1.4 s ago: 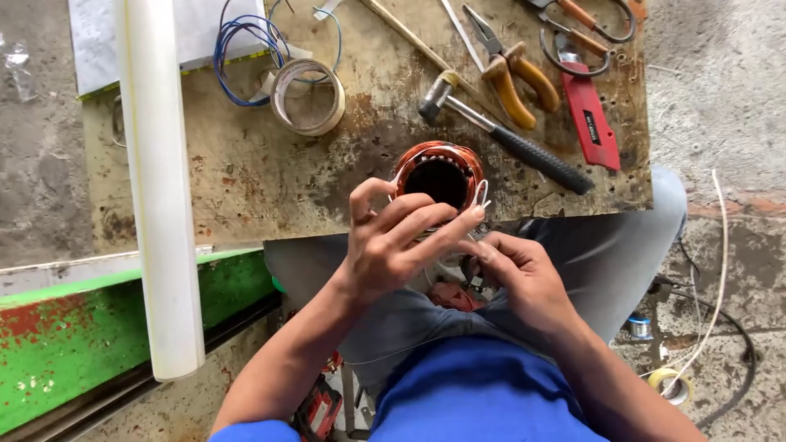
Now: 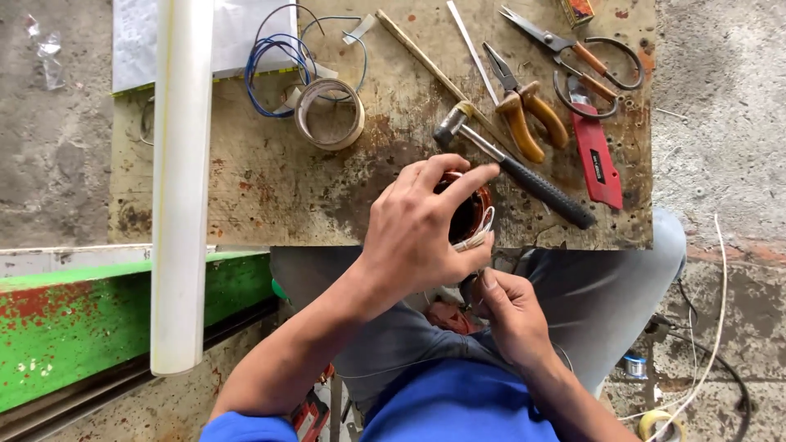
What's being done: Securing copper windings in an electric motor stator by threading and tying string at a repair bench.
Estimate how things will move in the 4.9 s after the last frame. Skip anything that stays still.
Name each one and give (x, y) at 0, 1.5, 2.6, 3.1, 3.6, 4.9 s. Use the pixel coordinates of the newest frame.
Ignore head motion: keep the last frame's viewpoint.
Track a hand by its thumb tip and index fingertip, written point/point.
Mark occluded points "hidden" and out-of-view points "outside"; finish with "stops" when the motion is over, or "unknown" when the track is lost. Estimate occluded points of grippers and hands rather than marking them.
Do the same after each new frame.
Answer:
white lacing string: (473, 255) (473, 252) (469, 247) (479, 258) (489, 268) (458, 276)
left hand: (488, 238)/(495, 169) (454, 249)/(455, 250) (485, 234)/(453, 149) (489, 238)/(459, 149) (473, 259)/(455, 256) (297, 299)/(284, 285)
right hand: (487, 274)/(488, 310) (477, 259)/(486, 295) (483, 269)/(471, 298) (479, 263)/(478, 292) (521, 285)/(502, 285) (455, 352)/(445, 343)

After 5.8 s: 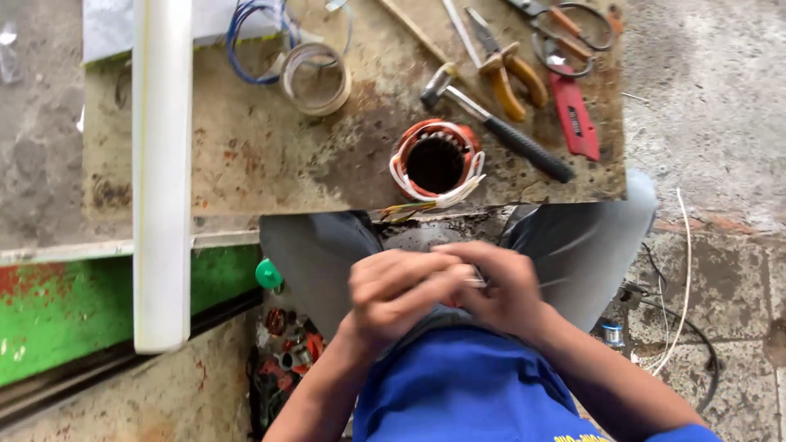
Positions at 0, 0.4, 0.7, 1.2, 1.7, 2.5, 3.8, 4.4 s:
white lacing string: (474, 277) (539, 275) (474, 254) (484, 212) (505, 205) (504, 204) (489, 232) (492, 266)
thin copper wire needle: hidden (532, 275) (511, 239) (511, 228) (518, 208) (494, 207) (451, 155) hidden
left hand: (454, 285)/(464, 276) (559, 274)/(554, 283) (477, 215)/(400, 133) (448, 202)/(434, 139) (453, 154)/(448, 146) (445, 181)/(437, 167) (456, 128)/(450, 114) (440, 236)/(431, 218)
right hand: (449, 281)/(440, 252) (520, 283)/(517, 269) (540, 234)/(555, 223) (532, 230)/(543, 222) (531, 192)/(545, 196) (522, 195)/(534, 195) (481, 182)/(489, 134) (476, 226)/(480, 222)

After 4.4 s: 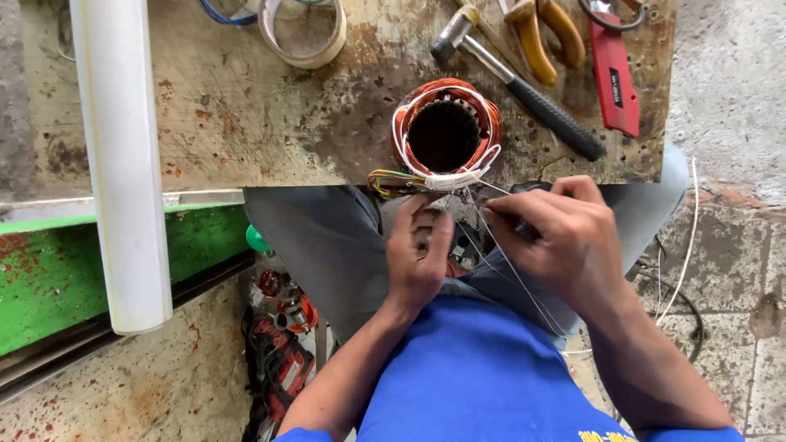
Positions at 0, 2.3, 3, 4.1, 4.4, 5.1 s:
white lacing string: (504, 255) (526, 249) (509, 230) (471, 189) (464, 192) (500, 241)
thin copper wire needle: hidden (584, 357) hidden (509, 215) (505, 215) (508, 188)
left hand: (446, 217)/(437, 195) (607, 363)/(591, 387) (557, 259)/(584, 281) (485, 194)/(491, 162) (482, 188)/(490, 162) (484, 184)/(489, 170)
right hand: (489, 211)/(495, 206) (627, 292)/(588, 266) (625, 335)/(601, 328) (503, 200)/(491, 207) (505, 203)/(492, 196) (543, 205)/(526, 188)

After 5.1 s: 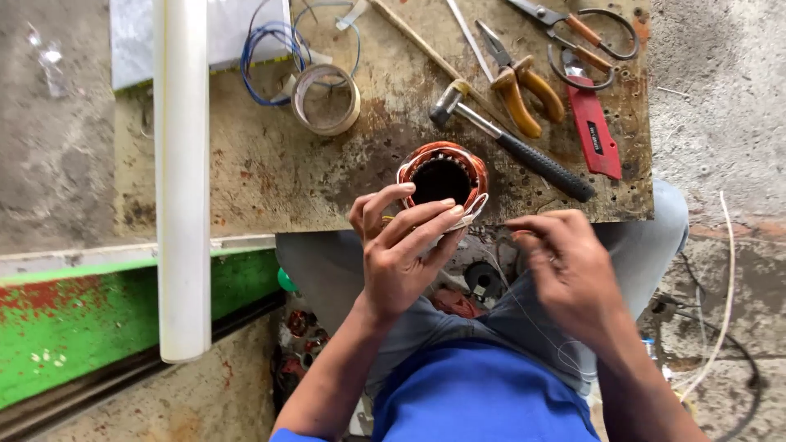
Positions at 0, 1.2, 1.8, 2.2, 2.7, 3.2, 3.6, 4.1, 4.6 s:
white lacing string: (504, 276) (522, 302) (532, 306) (532, 306) (494, 230) (487, 244) (512, 257) (587, 259) (579, 265)
thin copper wire needle: (494, 226) (499, 187) (498, 227) (498, 253) (498, 283) (518, 324) (544, 345) (486, 326) hidden
left hand: (465, 223)/(465, 212) (454, 213)/(394, 170) (429, 223)/(411, 196) (482, 217)/(405, 217) (509, 295)/(504, 300) (529, 343)/(529, 342) (535, 373)/(552, 386) (480, 311)/(483, 310) (541, 353)/(557, 340)
right hand: (524, 241)/(510, 226) (491, 179)/(487, 177) (458, 167)/(449, 176) (455, 195)/(427, 181) (502, 247)/(486, 228) (493, 214)/(494, 208) (507, 247)/(505, 226) (769, 422)/outside (735, 430)/(746, 433)

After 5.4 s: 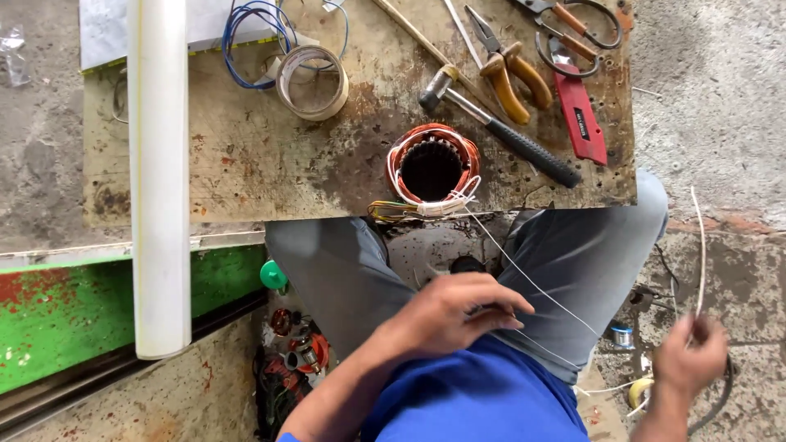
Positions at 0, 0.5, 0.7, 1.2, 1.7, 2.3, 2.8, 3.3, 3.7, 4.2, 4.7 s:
white lacing string: (528, 280) (473, 228) (487, 236) (468, 219) (454, 211) (490, 252) (498, 268) (457, 218) (450, 208) (451, 214) (457, 231)
left hand: (517, 324)/(528, 310) (479, 269)/(489, 264) (470, 255)/(477, 255) (492, 256)/(495, 255) (452, 202)/(453, 201) (467, 249)/(468, 249) (449, 217)/(441, 200) (449, 210)/(459, 195) stops
right hand: (676, 324)/(676, 326) (484, 250)/(474, 232) (513, 256)/(500, 261) (485, 224)/(490, 198) (469, 201)/(472, 197) (480, 217)/(485, 202) (490, 316)/(483, 306) (465, 238)/(459, 232) (466, 215)/(469, 204) (458, 220)/(460, 215) (480, 236)/(472, 236)

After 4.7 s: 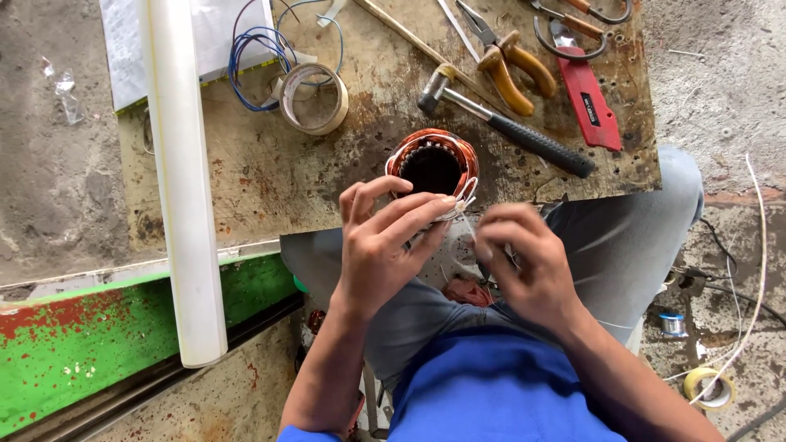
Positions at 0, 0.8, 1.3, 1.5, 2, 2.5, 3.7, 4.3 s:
white lacing string: (470, 228) (482, 204) (476, 201) (467, 218) (474, 221) (479, 230) (477, 226) (480, 237)
left hand: (448, 215)/(450, 199) (453, 208)/(459, 201) (450, 207)/(451, 205) (449, 212)/(442, 206) (458, 219)/(445, 199) (472, 191)/(457, 192) (460, 211)/(465, 194) (475, 213)/(446, 148)
right hand: (482, 238)/(474, 239) (474, 212)/(473, 197) (479, 209)/(475, 205) (474, 221)/(471, 223) (490, 225)/(479, 238) (484, 238)/(476, 245) (488, 239)/(485, 262) (517, 278)/(498, 270)

